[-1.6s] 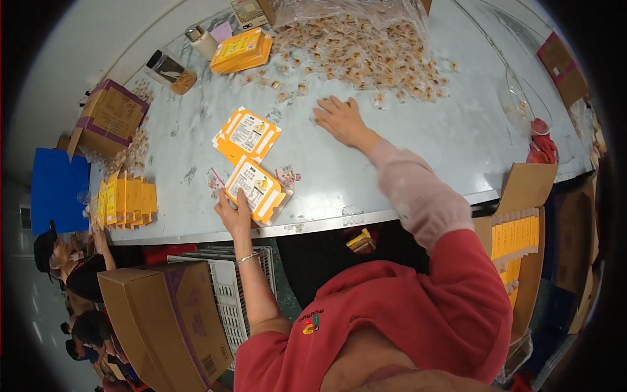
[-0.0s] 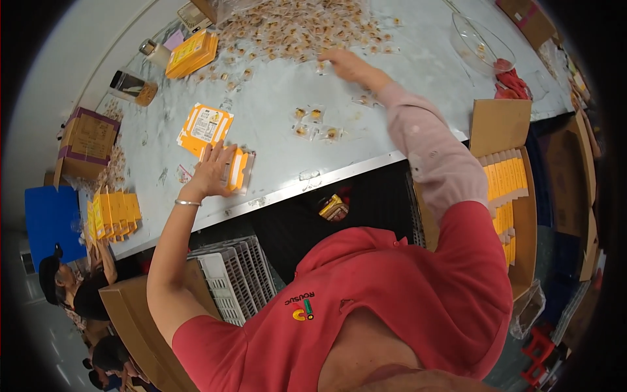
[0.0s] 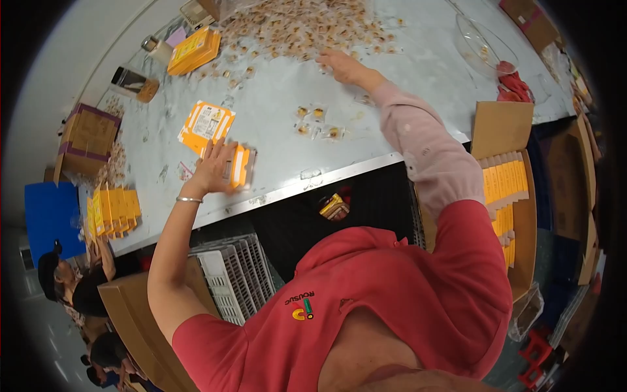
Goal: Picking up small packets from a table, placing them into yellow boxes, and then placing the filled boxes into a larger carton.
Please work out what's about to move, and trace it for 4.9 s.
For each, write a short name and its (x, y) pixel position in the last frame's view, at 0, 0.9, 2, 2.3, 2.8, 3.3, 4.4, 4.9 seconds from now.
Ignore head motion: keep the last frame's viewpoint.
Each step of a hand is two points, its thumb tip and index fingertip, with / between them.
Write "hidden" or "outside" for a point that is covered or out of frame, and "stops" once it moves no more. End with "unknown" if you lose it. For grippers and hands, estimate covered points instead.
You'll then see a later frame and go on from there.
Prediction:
yellow candy box: (226, 165) (297, 123) (317, 122) (323, 129) (319, 141) (329, 138) (360, 136) (412, 209)
left hand: (229, 194)/(234, 145) (302, 148)/(299, 101) (290, 100)/(290, 96) (304, 108)/(295, 103) (318, 135)/(300, 119) (333, 150)/(312, 128) (353, 156)/(338, 128) (397, 194)/(399, 159)
right hand: (333, 65)/(321, 60) (366, 91)/(369, 74) (327, 97)/(329, 91) (339, 105)/(344, 96) (338, 125)/(336, 103) (352, 115)/(355, 93) (378, 120)/(373, 112) (419, 206)/(418, 178)

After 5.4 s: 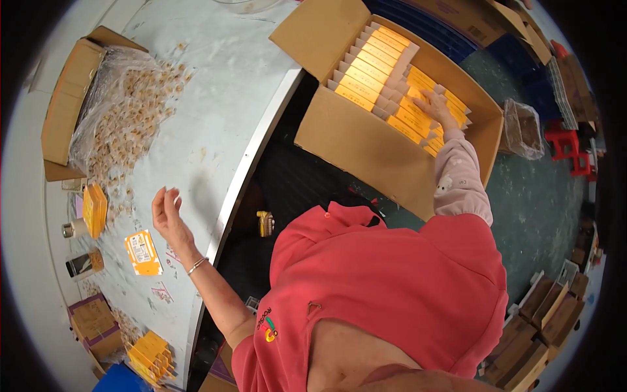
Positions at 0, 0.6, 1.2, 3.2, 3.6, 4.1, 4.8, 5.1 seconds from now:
yellow candy box: (143, 253) (148, 242) (146, 257) (154, 213) (158, 220) (174, 217) (179, 222) (179, 243)
left hand: (165, 199)/(162, 191) (146, 251)/(147, 275) (139, 277)/(142, 278) (142, 227)/(152, 218) (130, 243)/(125, 222) (146, 228)/(144, 228) (169, 231)/(159, 226) (159, 260)/(157, 253)
right hand: (417, 96)/(422, 90) (425, 70)/(424, 64) (179, 161)/(159, 157) (109, 201)/(95, 190) (150, 200)/(136, 181) (156, 191)/(156, 185) (133, 149)/(130, 144) (152, 162)/(142, 151)

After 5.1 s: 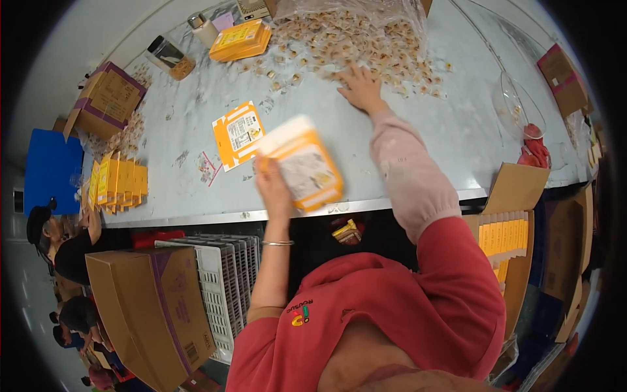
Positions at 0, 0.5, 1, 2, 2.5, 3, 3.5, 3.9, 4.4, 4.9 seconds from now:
yellow candy box: (300, 169) (265, 158) (265, 158) (264, 159) (326, 150) (375, 142) (372, 125) (380, 144) (384, 157) (386, 155)
bunch of small candy packets: hidden (374, 128) (374, 116) (354, 147) (360, 141) hidden hidden hidden hidden hidden
bunch of small candy packets: hidden hidden hidden (424, 143) (424, 143) (411, 139) hidden hidden hidden hidden
left hand: (273, 157)/(270, 147) (249, 149)/(228, 142) (393, 138)/(383, 110) (244, 182)/(271, 138) (325, 176)/(324, 126) (371, 166)/(373, 118) (385, 149)/(351, 98) (364, 123)/(356, 107) (380, 161)/(367, 133) (378, 169)/(362, 142)
right hand: (341, 87)/(345, 70) (398, 117)/(402, 98) (398, 135)/(401, 113) (425, 112)/(424, 95) (355, 161)/(349, 125) (413, 126)/(423, 113) (415, 120)/(415, 101) (397, 130)/(399, 116) (415, 139)/(413, 130) (428, 138)/(424, 126)

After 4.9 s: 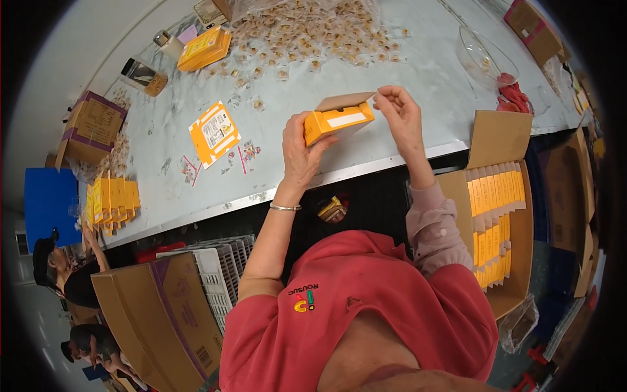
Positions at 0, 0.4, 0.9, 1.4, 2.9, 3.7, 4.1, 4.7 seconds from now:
yellow candy box: (338, 121) (340, 127) (335, 126) (388, 173) hidden hidden hidden hidden
flat yellow candy box: (215, 133) (215, 133) (215, 133) (215, 133) (234, 131) (236, 143) stops
stack of flat yellow boxes: (204, 49) (204, 49) (204, 49) (204, 49) (204, 49) (204, 49) (206, 55) (196, 74)
left hand: (337, 137)/(316, 116) (332, 142)/(325, 124) (331, 139)/(315, 118) (372, 154)/(373, 123) (254, 138)/(233, 124) (191, 77)/(202, 81) (194, 52)/(201, 63) (177, 92)/(184, 83)
right hand: (379, 97)/(376, 89) (357, 109)/(365, 90) (397, 90)/(396, 81) (393, 171)/(397, 141) (402, 48)/(413, 35) (219, 33)/(226, 25) (210, 42)/(222, 31) (226, 34)/(224, 35)

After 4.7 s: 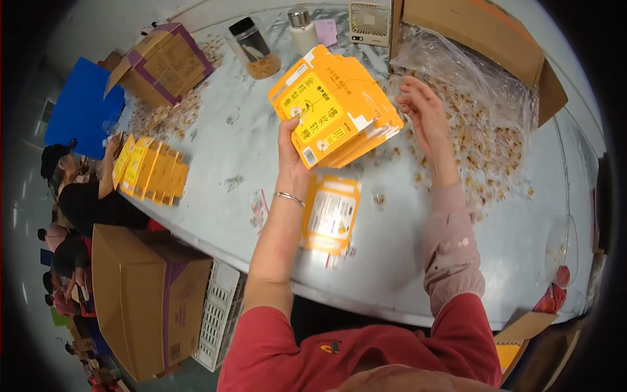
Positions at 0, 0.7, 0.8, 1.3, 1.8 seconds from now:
stack of flat yellow boxes: (331, 110) (289, 188) (275, 176) (244, 168) (255, 169)
thin rubber band: (377, 90) (353, 209) (330, 201) (272, 98) (264, 23)
left hand: (298, 119)/(308, 105) (251, 203)/(265, 183) (238, 195)/(250, 175) (221, 185)/(230, 170) (229, 192)/(240, 180)
right hand: (398, 91)/(391, 84) (371, 189)/(367, 186) (342, 186)/(338, 185) (265, 89)/(271, 92) (259, 24)/(257, 24)

